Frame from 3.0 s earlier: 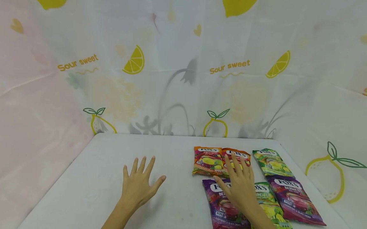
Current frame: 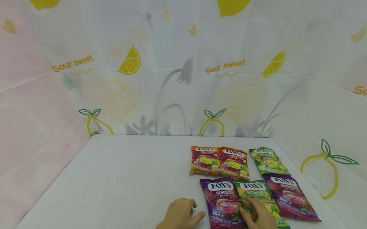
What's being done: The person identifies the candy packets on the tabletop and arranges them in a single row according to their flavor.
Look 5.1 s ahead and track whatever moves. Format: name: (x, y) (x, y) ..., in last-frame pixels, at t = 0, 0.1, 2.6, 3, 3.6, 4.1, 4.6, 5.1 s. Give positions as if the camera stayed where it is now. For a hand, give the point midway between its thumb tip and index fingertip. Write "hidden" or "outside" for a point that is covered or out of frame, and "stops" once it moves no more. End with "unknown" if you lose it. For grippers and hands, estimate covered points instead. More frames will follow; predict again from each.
left hand: (197, 214) (198, 215) (209, 219) (204, 209) (198, 197) (192, 186) (190, 176) (188, 173)

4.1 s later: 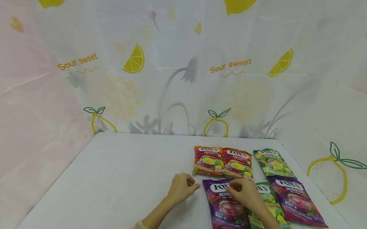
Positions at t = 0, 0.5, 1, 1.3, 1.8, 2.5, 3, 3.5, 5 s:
orange Fox's Fruits candy packet: (208, 161) (208, 161) (208, 161) (209, 161) (208, 161) (208, 162) (205, 163) (199, 160) (172, 153)
left hand: (195, 187) (193, 177) (190, 173) (191, 174) (193, 173) (192, 169) (188, 171) (183, 170) (155, 162)
right hand: (224, 189) (221, 178) (220, 172) (219, 172) (220, 171) (215, 170) (211, 168) (205, 169) (176, 160)

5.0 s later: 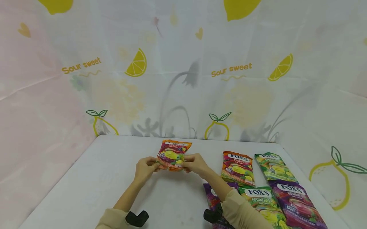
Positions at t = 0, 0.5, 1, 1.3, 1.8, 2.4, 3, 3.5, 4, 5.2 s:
orange Fox's Fruits candy packet: (173, 155) (161, 154) (149, 154) (142, 153) (131, 154) (120, 155) (116, 157) stops
left hand: (156, 164) (143, 163) (131, 162) (124, 162) (112, 163) (98, 165) (92, 168) (92, 167) (91, 168) (89, 174)
right hand: (177, 163) (166, 162) (153, 161) (146, 160) (135, 161) (123, 162) (119, 164) (119, 164) (118, 167) (120, 176)

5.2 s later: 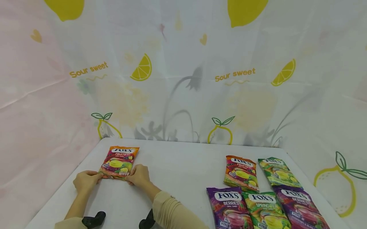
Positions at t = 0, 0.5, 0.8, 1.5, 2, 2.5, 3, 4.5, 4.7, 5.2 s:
left hand: (94, 175) (92, 174) (95, 168) (105, 167) (112, 167) (118, 167) (123, 167) (138, 166) (140, 166) (144, 168)
right hand: (124, 179) (123, 176) (125, 174) (128, 170) (134, 167) (140, 166) (148, 164) (161, 163) (163, 163) (168, 163)

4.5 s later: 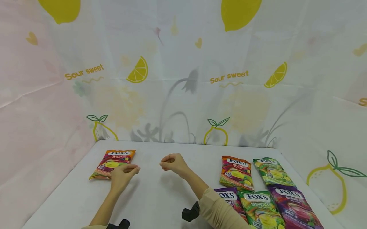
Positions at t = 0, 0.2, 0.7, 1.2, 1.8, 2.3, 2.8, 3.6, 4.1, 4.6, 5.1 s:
left hand: (134, 168) (136, 168) (140, 169) (143, 170) (149, 170) (153, 169) (158, 169) (165, 169) (167, 171) (172, 172) (179, 173)
right hand: (157, 164) (159, 164) (164, 164) (168, 164) (173, 165) (176, 165) (180, 164) (187, 166) (191, 168) (195, 169) (198, 170)

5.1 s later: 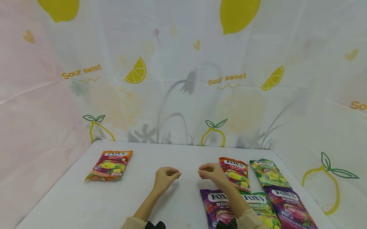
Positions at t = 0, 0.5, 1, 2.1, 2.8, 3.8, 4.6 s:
left hand: (177, 174) (181, 175) (184, 175) (192, 173) (199, 172) (211, 175) (216, 177)
right hand: (196, 171) (200, 171) (203, 172) (210, 171) (216, 172) (224, 174) (232, 176)

